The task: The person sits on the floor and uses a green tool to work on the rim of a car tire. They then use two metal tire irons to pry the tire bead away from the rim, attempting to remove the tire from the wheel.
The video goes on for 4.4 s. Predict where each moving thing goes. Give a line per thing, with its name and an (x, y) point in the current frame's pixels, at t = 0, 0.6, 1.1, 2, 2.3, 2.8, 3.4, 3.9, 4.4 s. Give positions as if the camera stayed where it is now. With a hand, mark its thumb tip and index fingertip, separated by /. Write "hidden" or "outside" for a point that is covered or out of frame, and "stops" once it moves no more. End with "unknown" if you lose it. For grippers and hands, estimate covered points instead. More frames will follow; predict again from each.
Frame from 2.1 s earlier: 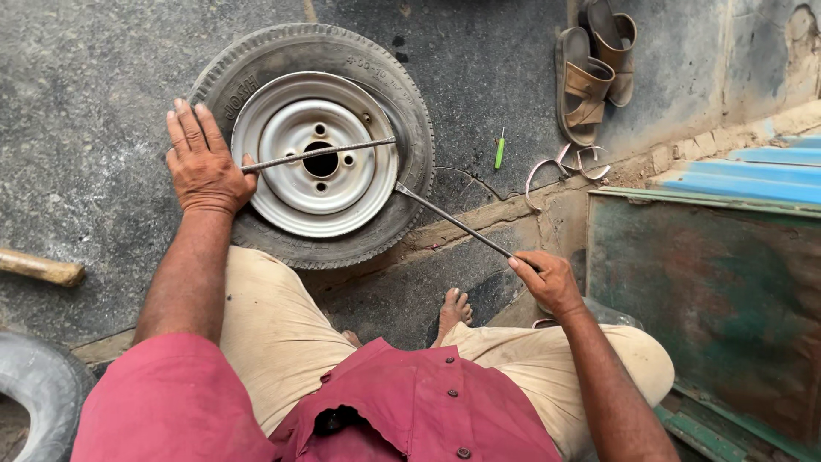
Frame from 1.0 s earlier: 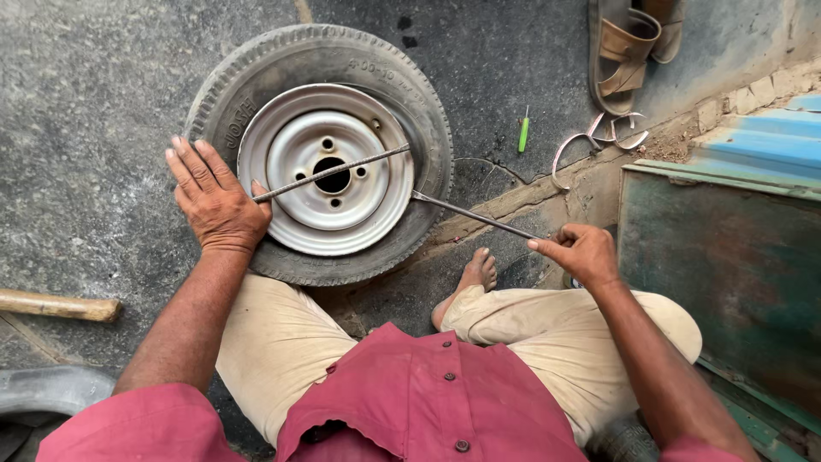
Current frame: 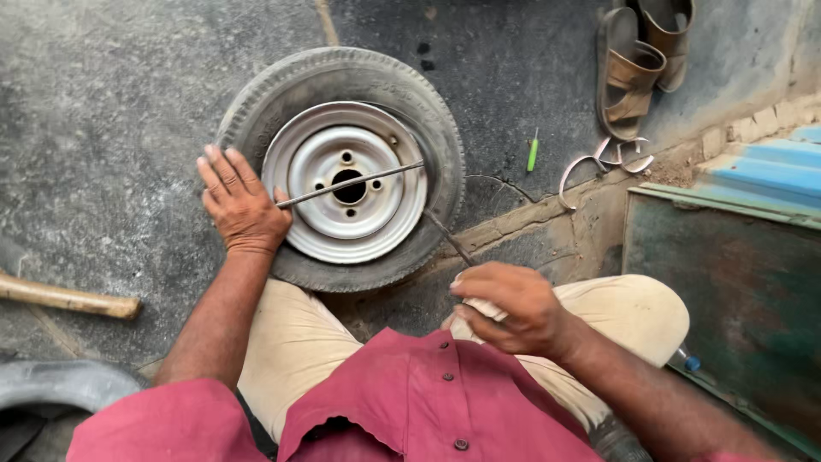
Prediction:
smooth tire iron with looped handle: (459, 252) (368, 118) (286, 212) (312, 150) (459, 236) (470, 322) (470, 296) (479, 278) (476, 273)
left hand: (276, 185)/(225, 150) (282, 190)/(233, 152) (271, 193)/(241, 172) (282, 185)/(231, 148) (274, 187)/(226, 149) (267, 197)/(222, 160) (267, 196)/(220, 159) (268, 191)/(223, 154) (267, 185)/(220, 148)
right hand: (463, 301)/(459, 281) (283, 15)/(305, 19) (201, 196)/(198, 188) (283, 177)/(285, 189) (454, 278)/(444, 224) (511, 376)/(500, 345) (505, 349)/(509, 328) (523, 319)/(524, 302) (518, 309)/(524, 306)

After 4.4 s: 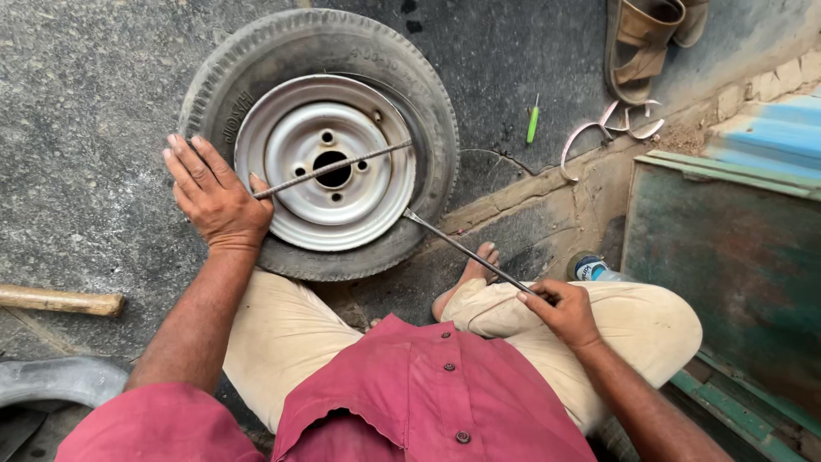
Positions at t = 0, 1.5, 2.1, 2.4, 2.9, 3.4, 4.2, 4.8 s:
small tire on silver steel rim: (325, 157) (325, 157) (325, 157) (325, 157) (325, 157) (322, 147) (352, 184) (359, 173)
smooth tire iron with looped handle: (478, 258) (472, 249) (441, 260) (340, 206) (308, 140) hidden hidden (529, 293)
ribbed rebar tire lever: (326, 171) (325, 169) (324, 157) (297, 169) (318, 158) (320, 157) (351, 192) (359, 179)
left hand: (251, 178)/(194, 144) (253, 171)/(194, 142) (251, 160)/(192, 126) (251, 164)/(194, 128) (255, 159)/(198, 121) (250, 163)/(190, 125) (296, 228)/(238, 232) (332, 224)/(261, 231)
right hand: (523, 295)/(529, 291) (515, 281)/(529, 281) (454, 331)/(451, 315) (290, 177)/(283, 165) outside/(249, 5) (410, 119)/(443, 103) (421, 155)/(452, 90) (570, 228)/(572, 208)

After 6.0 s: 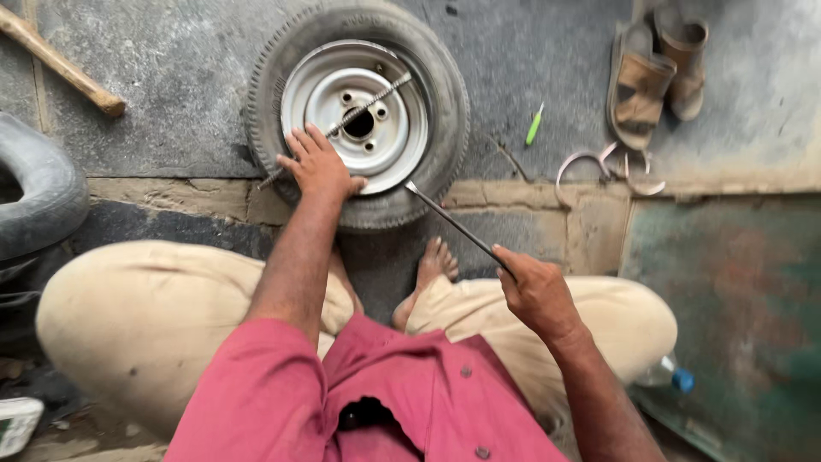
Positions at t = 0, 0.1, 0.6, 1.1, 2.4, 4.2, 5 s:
small tire on silver steel rim: (357, 115) (357, 115) (357, 115) (357, 115) (357, 115) (357, 115) (376, 108)
smooth tire iron with looped handle: (467, 232) (467, 222) (444, 223) (452, 215) (419, 199) (381, 126) (444, 115)
ribbed rebar tire lever: (337, 128) (342, 126) (336, 132) (343, 133) (350, 145) (332, 147) (336, 112)
left hand: (364, 176)/(307, 117) (364, 183)/(308, 125) (373, 174)/(344, 105) (380, 177)/(354, 102) (378, 166)/(351, 142) (342, 149)/(328, 139) (348, 186)/(340, 210)
right hand: (499, 271)/(494, 247) (505, 261)/(499, 238) (479, 280)/(472, 253) (482, 265)/(478, 239) (406, 231)/(421, 226) (328, 12)/(342, 19) (451, 99)/(458, 93)

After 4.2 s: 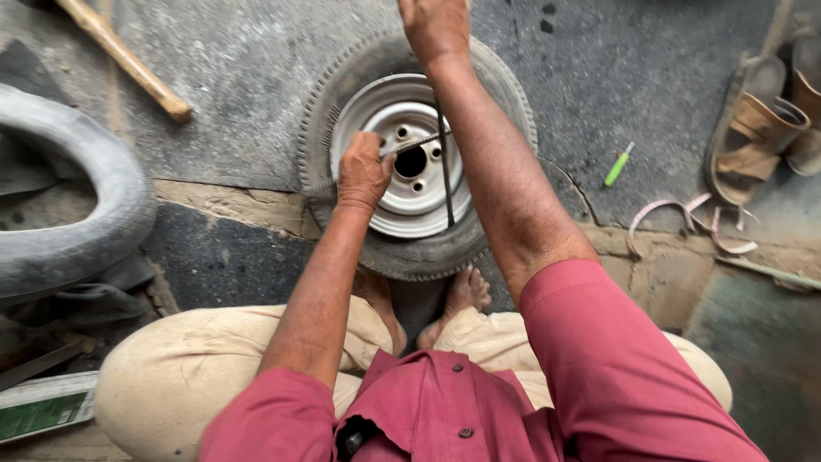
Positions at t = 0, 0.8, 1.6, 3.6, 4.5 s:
small tire on silver steel rim: (413, 157) (441, 123) (444, 133) stops
smooth tire iron with looped handle: (443, 135) (525, 217) (515, 313) (462, 111) (494, 305)
ribbed rebar tire lever: (385, 151) (394, 112) (394, 112) (403, 127) (228, 204)
left hand: (395, 159)/(381, 146) (396, 202)/(385, 221) (447, 251)/(437, 175) (422, 145)/(410, 120) (297, 153)/(260, 132)
right hand: outside/(414, 0) (539, 200)/(548, 194) (543, 359)/(548, 342) outside (496, 323)/(506, 304)

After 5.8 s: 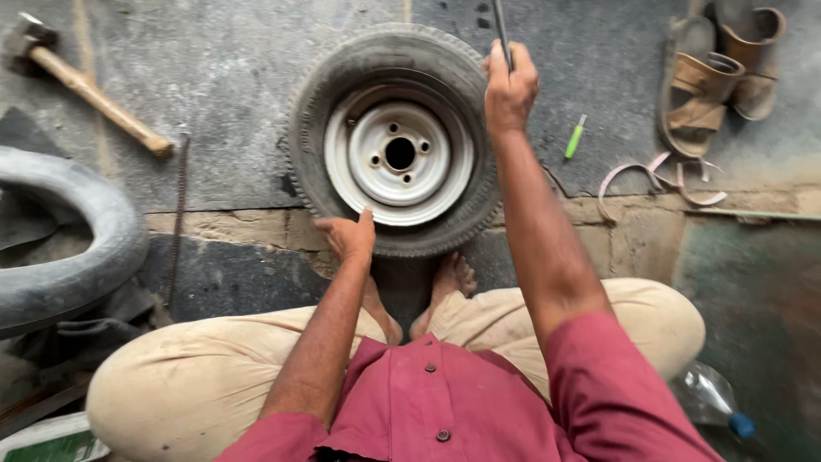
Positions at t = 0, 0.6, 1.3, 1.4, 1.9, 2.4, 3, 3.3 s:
smooth tire iron with looped handle: (503, 38) (539, 251) (523, 226) (499, 244) (460, 244) (478, 251) (494, 257) (496, 244)
left hand: (369, 209)/(314, 220) (460, 215)/(403, 160) (457, 222)/(403, 161) (456, 218)/(404, 158) (444, 202)/(412, 163) (444, 198)/(418, 158) (457, 226)/(416, 161) (457, 229)/(418, 165)
right hand: (499, 45)/(495, 46) (587, 293)/(590, 280) (572, 250)/(574, 236) (544, 281)/(541, 264) (459, 297)/(458, 284) (334, 147)/(332, 149) (541, 318)/(526, 288) (547, 293)/(529, 264)

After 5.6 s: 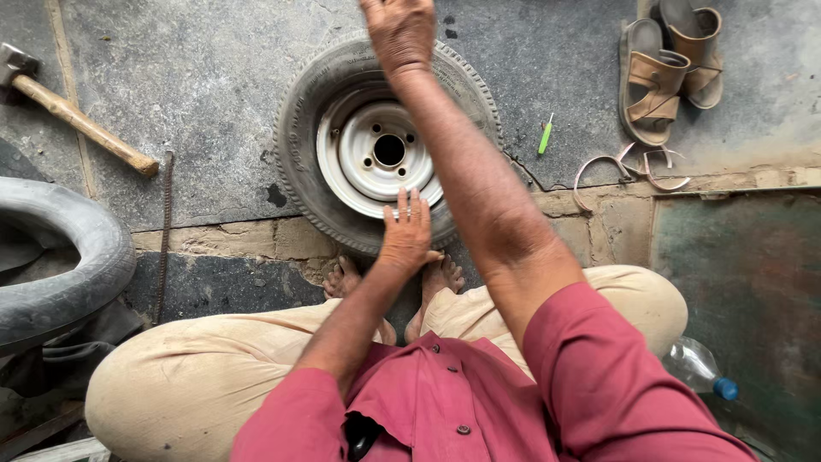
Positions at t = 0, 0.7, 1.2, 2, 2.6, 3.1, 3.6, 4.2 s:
smooth tire iron with looped handle: hidden (381, 251) (531, 271) (451, 290) (446, 279) (424, 208) (408, 157) (612, 129)
left hand: (439, 259)/(422, 197) (465, 314)/(457, 297) (437, 266)/(409, 223) (432, 270)/(401, 227) (426, 266)/(407, 232) (416, 187)/(384, 172) (402, 195)/(390, 173) (380, 183)/(373, 170)
right hand: outside/(364, 4) (316, 306)/(314, 302) (582, 237)/(575, 223) (486, 354)/(481, 328) (475, 332)/(466, 302) (395, 193)/(416, 195) (384, 70)/(387, 72) (665, 77)/(674, 67)

